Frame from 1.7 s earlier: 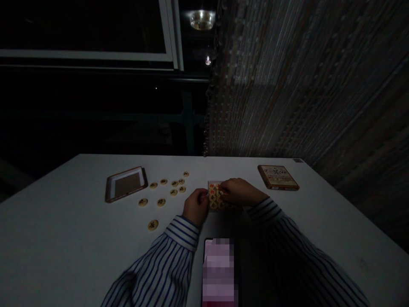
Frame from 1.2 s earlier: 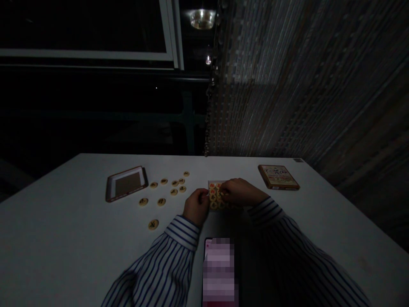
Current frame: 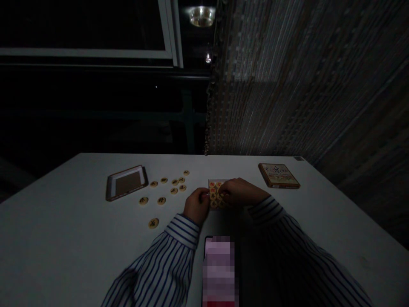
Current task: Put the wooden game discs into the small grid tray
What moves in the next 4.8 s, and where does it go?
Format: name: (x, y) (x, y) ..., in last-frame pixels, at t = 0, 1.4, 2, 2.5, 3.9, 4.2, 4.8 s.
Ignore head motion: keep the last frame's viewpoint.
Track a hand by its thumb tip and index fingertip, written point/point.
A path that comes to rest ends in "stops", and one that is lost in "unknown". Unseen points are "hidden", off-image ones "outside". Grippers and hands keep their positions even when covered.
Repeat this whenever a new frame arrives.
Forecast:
round wooden game disc: (174, 191) (174, 191) (174, 191) hidden hidden (183, 183) (195, 185)
left hand: (208, 196)/(209, 192) (210, 197)/(212, 192) (208, 196)/(211, 192) (192, 188)/(192, 183) (180, 187)/(178, 180) (186, 185)/(181, 178) (199, 188)/(193, 181)
right hand: (226, 197)/(222, 196) (226, 195)/(226, 196) (225, 190)/(223, 191) (217, 185)/(214, 184) (215, 188)/(212, 186) (217, 185)/(213, 183) (223, 180)/(219, 178)

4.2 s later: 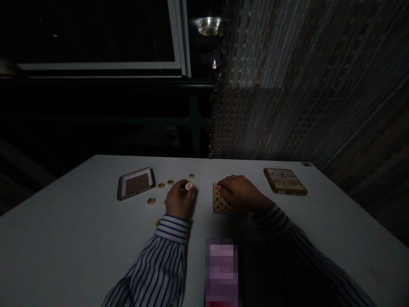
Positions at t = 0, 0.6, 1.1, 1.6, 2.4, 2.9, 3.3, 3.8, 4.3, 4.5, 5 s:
round wooden game disc: (189, 186) (200, 187) (210, 193) (215, 196) (216, 193) (216, 193) (217, 192) (229, 188) (234, 193) stops
left hand: (192, 187)/(187, 181) (203, 190)/(198, 184) (212, 196)/(209, 187) (217, 200)/(214, 189) (216, 196)/(213, 192) (215, 196)/(213, 191) (215, 195)/(214, 191) (215, 199)/(214, 194) stops
right hand: (221, 189)/(218, 186) (227, 184)/(223, 181) (225, 187)/(221, 185) (219, 193)/(214, 192) (221, 196)/(214, 190) (218, 198)/(214, 191) (219, 197)/(215, 191) (231, 192)/(229, 187) (236, 199)/(235, 195) stops

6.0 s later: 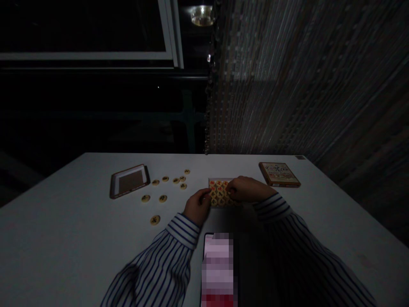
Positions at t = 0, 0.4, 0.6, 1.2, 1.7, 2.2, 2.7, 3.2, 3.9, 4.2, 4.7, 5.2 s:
left hand: (210, 196)/(211, 190) (211, 197)/(211, 191) (211, 196)/(211, 191) (210, 197)/(211, 190) (217, 207)/(213, 189) (214, 207)/(215, 190) (214, 207)/(215, 190) (214, 208)/(215, 190) (213, 208)/(214, 190) (214, 207)/(215, 190) (216, 207)/(215, 190) (205, 195)/(204, 190)
right hand: (234, 194)/(233, 195) (233, 194)/(233, 195) (234, 194)/(232, 195) (234, 193)/(232, 194) (238, 184)/(238, 181) (239, 187)/(239, 185) (240, 188)/(238, 185) (241, 188)/(238, 186) (241, 188)/(238, 187) (241, 188)/(238, 186) (240, 185)/(238, 183) (237, 178)/(234, 173)

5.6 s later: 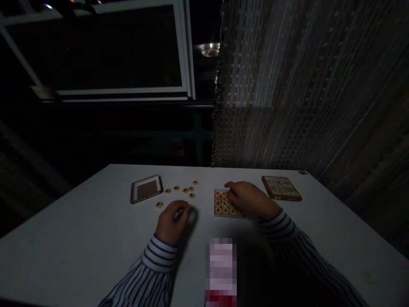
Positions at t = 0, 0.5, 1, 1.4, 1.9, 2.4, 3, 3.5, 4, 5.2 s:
round wooden game disc: (167, 224) (168, 224) (168, 224) (168, 224) (169, 221) (173, 216) (198, 203) (213, 194) (218, 196) (223, 199)
left hand: (188, 208)/(189, 207) (170, 219)/(167, 210) (171, 228)/(169, 218) (170, 227)/(169, 220) (172, 223)/(169, 217) (180, 220)/(175, 213) (205, 207)/(200, 200) (221, 197)/(216, 190) (221, 197)/(219, 195) (223, 198)/(221, 197)
right hand: (229, 192)/(226, 187) (197, 210)/(197, 209) (183, 226)/(183, 223) (184, 227)/(182, 223) (184, 219)/(182, 215) (201, 202)/(197, 198) (222, 197)/(218, 195) (230, 192)/(225, 188) (230, 194)/(226, 190) (226, 197)/(219, 197)

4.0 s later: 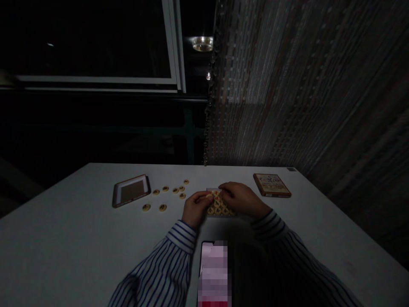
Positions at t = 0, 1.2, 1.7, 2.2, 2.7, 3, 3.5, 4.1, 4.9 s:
round wooden game disc: (210, 196) (216, 200) (214, 197) (215, 196) (222, 192) (226, 191) (232, 194) (233, 197) (233, 199)
left hand: (213, 197)/(211, 194) (215, 199)/(213, 197) (213, 198)/(211, 194) (213, 197)/(212, 194) (204, 197)/(203, 194) (208, 202)/(209, 198) (207, 205)/(208, 199) stops
right hand: (223, 193)/(218, 190) (218, 198)/(211, 197) (217, 200)/(211, 195) (216, 201)/(212, 194) (224, 197)/(220, 189) (227, 196)/(224, 189) (233, 198)/(229, 192) (234, 201)/(232, 197) (233, 205)/(231, 200)

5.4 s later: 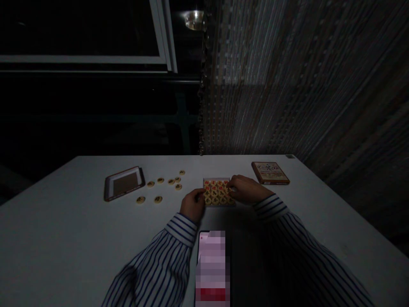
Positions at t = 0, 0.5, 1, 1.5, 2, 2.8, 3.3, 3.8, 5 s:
right hand: (231, 194)/(228, 189) (232, 191)/(229, 190) (233, 194)/(229, 191) (233, 194)/(231, 193) (233, 195)/(231, 194) (232, 184)/(233, 186) (232, 186)/(231, 187) (232, 186)/(231, 186) (235, 184)/(234, 180)

